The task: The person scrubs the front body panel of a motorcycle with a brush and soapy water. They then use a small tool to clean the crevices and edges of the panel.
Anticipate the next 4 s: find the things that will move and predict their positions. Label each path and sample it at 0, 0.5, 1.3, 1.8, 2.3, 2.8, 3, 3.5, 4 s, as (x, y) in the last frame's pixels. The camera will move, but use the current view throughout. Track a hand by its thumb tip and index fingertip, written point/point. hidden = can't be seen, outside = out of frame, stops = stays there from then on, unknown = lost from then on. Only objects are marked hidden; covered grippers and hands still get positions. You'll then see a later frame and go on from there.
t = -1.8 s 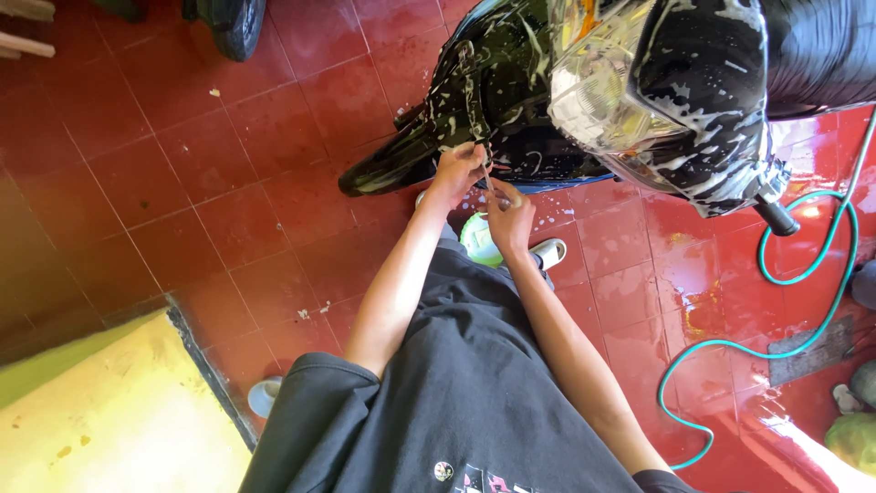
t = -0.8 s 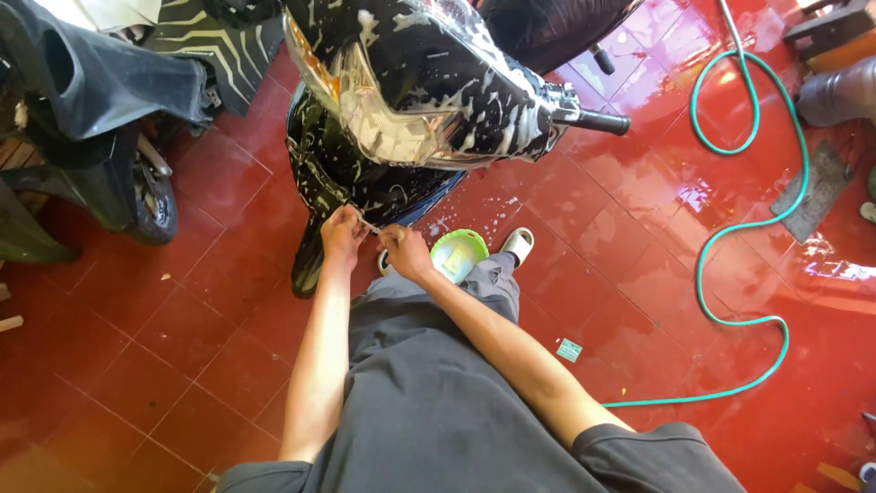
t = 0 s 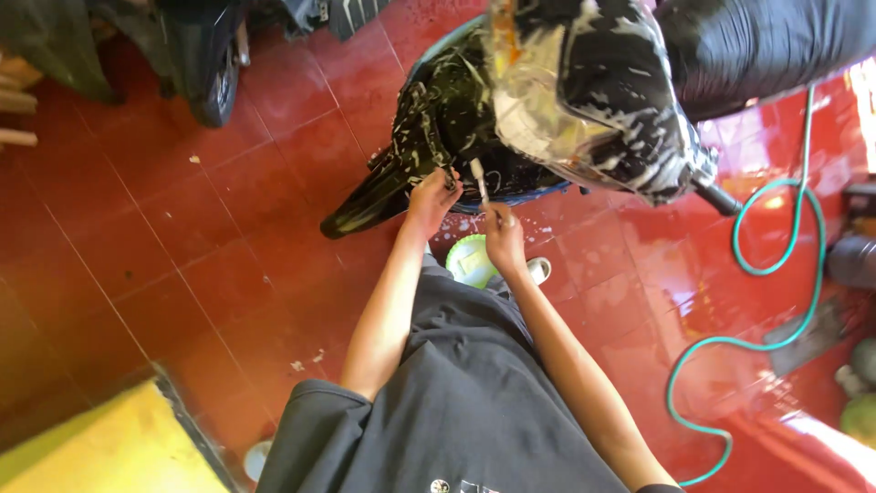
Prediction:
small toothbrush with white bristles: (483, 192) (441, 182) (462, 208) (471, 189) (481, 201) (626, 215) (663, 167) (585, 147) (601, 93)
left hand: (440, 168)/(450, 169) (445, 181)/(444, 176) (438, 197)/(438, 199) (462, 189)/(474, 202) (488, 199)/(493, 202) (489, 208)/(490, 166) (458, 181)/(465, 148) (444, 145)/(463, 128) (421, 108)/(434, 105)
right hand: (488, 213)/(480, 207) (454, 203)/(452, 197) (470, 229)/(465, 225) (475, 218)/(473, 212) (485, 242)/(475, 241) (572, 207)/(557, 215) (606, 171)/(590, 171) (545, 159)/(534, 154) (576, 105)/(563, 99)

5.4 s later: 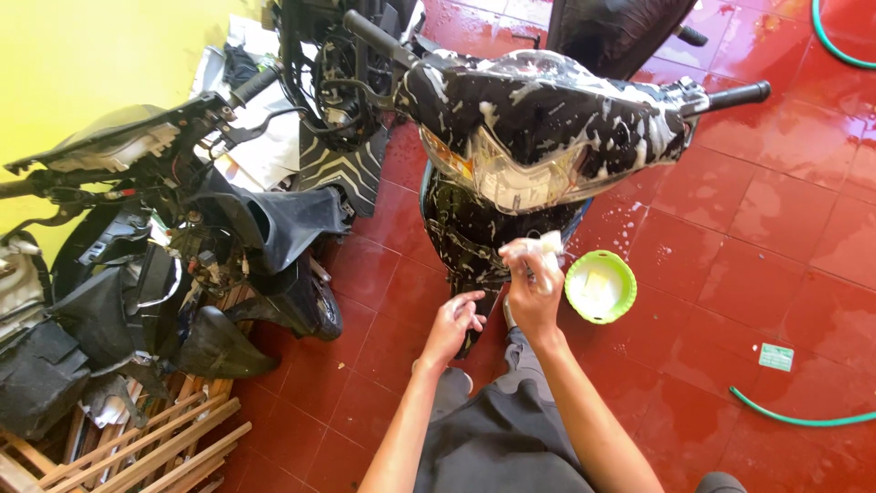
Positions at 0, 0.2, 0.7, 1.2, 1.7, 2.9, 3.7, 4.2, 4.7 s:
small toothbrush with white bristles: (542, 252) (532, 244) (528, 244) (502, 206) (493, 235) (416, 226) (425, 205) (442, 205) (438, 203)
left hand: (471, 305)/(481, 293) (474, 306)/(483, 297) (477, 304)/(485, 294) (474, 301)/(482, 293) (465, 290)/(469, 282) (417, 227)/(430, 233) (430, 208)/(425, 209) (451, 212)/(449, 209) (451, 210)/(448, 208)
right hand: (512, 249)/(502, 264) (511, 249)/(502, 254) (508, 244)/(505, 264) (511, 236)/(504, 243) (508, 249)/(503, 252) (432, 259)/(431, 251) (437, 223)/(440, 197) (438, 230)/(440, 206) (445, 224)/(448, 207)

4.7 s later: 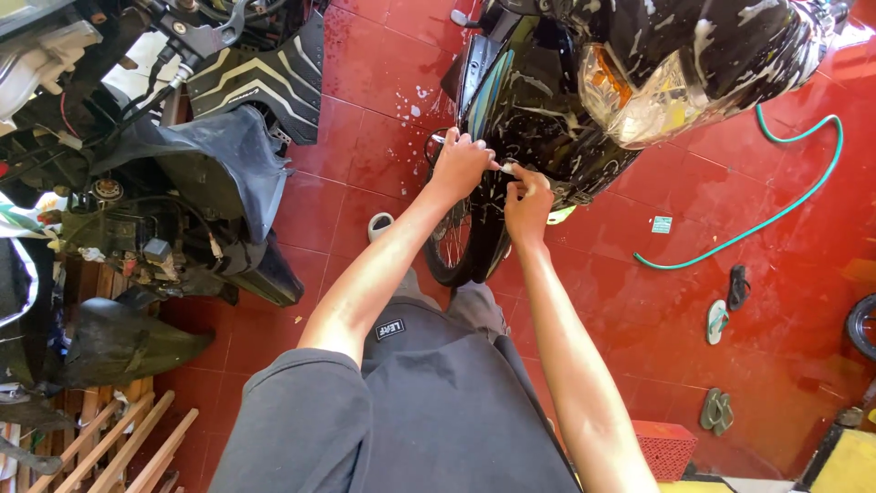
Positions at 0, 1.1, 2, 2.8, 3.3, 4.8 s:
small toothbrush with white bristles: (474, 155) (463, 156) (458, 159) stops
left hand: (494, 163)/(486, 159) (486, 171)/(486, 161) (486, 173)/(495, 148) (477, 166)/(476, 172) (489, 176)/(481, 173) (482, 177)/(475, 173)
right hand: (510, 186)/(513, 165) (498, 177)/(503, 175) (493, 182)/(496, 171) (490, 182)/(504, 162) (499, 183)/(504, 182) (499, 185)/(503, 190)

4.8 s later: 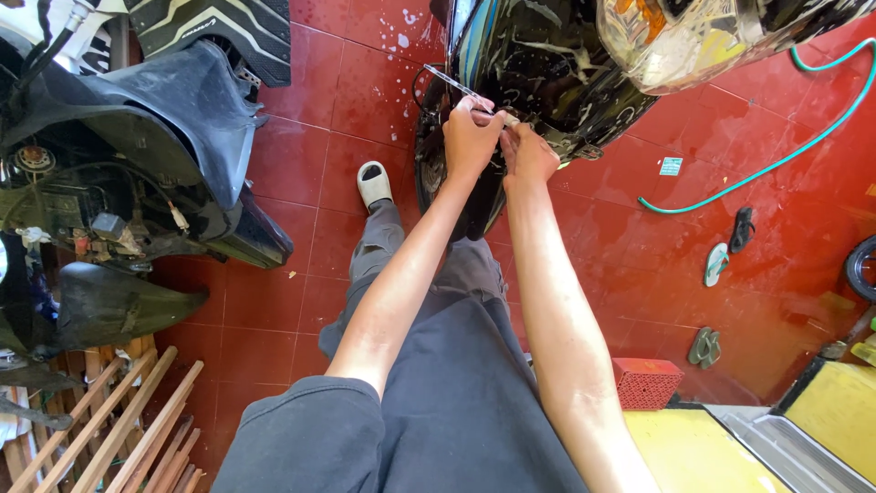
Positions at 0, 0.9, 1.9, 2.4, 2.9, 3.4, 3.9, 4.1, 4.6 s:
right hand: (518, 123)/(522, 128) (516, 120)/(520, 124) (514, 116)/(518, 121) (515, 120)/(514, 119) (518, 118)/(522, 117) (513, 113)/(523, 119) (518, 123)/(525, 123) (518, 123)/(527, 123) (524, 118)/(538, 116)

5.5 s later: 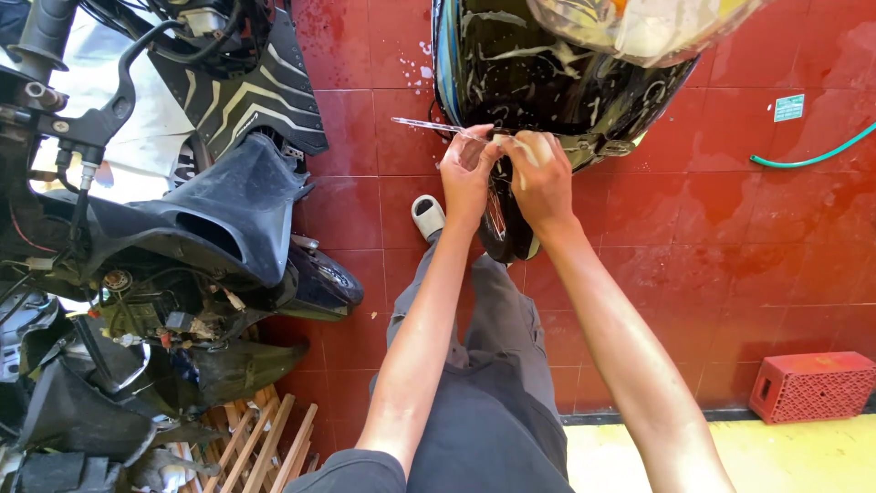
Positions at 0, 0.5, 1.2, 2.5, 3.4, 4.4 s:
small toothbrush with white bristles: (449, 129) (463, 137) (467, 133) (486, 180) (530, 183) (656, 262)
left hand: (498, 141)/(488, 129) (508, 140)/(503, 127) (509, 139)/(497, 142) (546, 183)/(543, 166) (567, 136)/(560, 151) (685, 233)/(680, 230)
right hand: (508, 142)/(501, 145) (516, 140)/(534, 130) (531, 140)/(548, 142) (482, 174)/(476, 176) (509, 181)/(492, 188) (656, 270)/(628, 256)

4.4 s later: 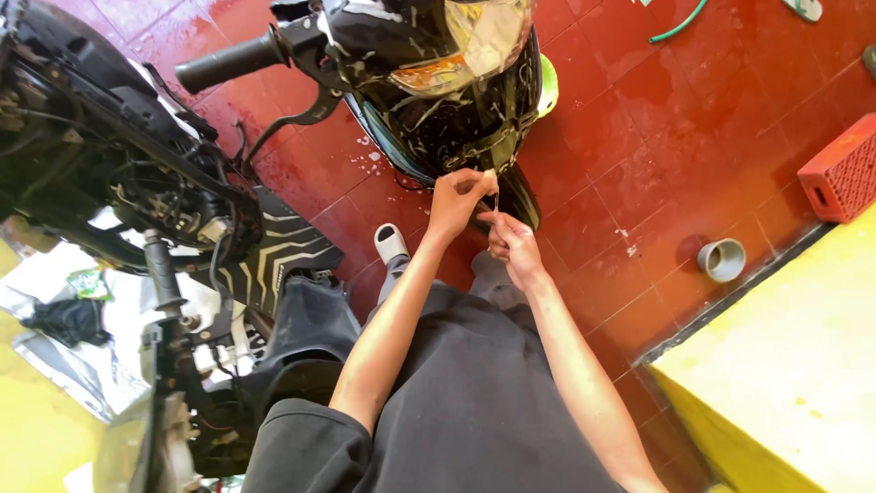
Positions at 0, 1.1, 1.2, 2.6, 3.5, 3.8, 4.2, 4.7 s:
small toothbrush with white bristles: (495, 210) (491, 145) (490, 143) (483, 145) stops
left hand: (493, 180)/(494, 180) (454, 180)/(453, 177) (453, 177)/(452, 173) (450, 157)/(452, 163) stops
right hand: (499, 215)/(482, 215) (481, 145)/(474, 151) (480, 143)/(473, 150) (470, 150)/(459, 157) (470, 144)/(452, 152) (464, 148)/(453, 155) (468, 148)/(450, 150) (476, 146)/(454, 153)

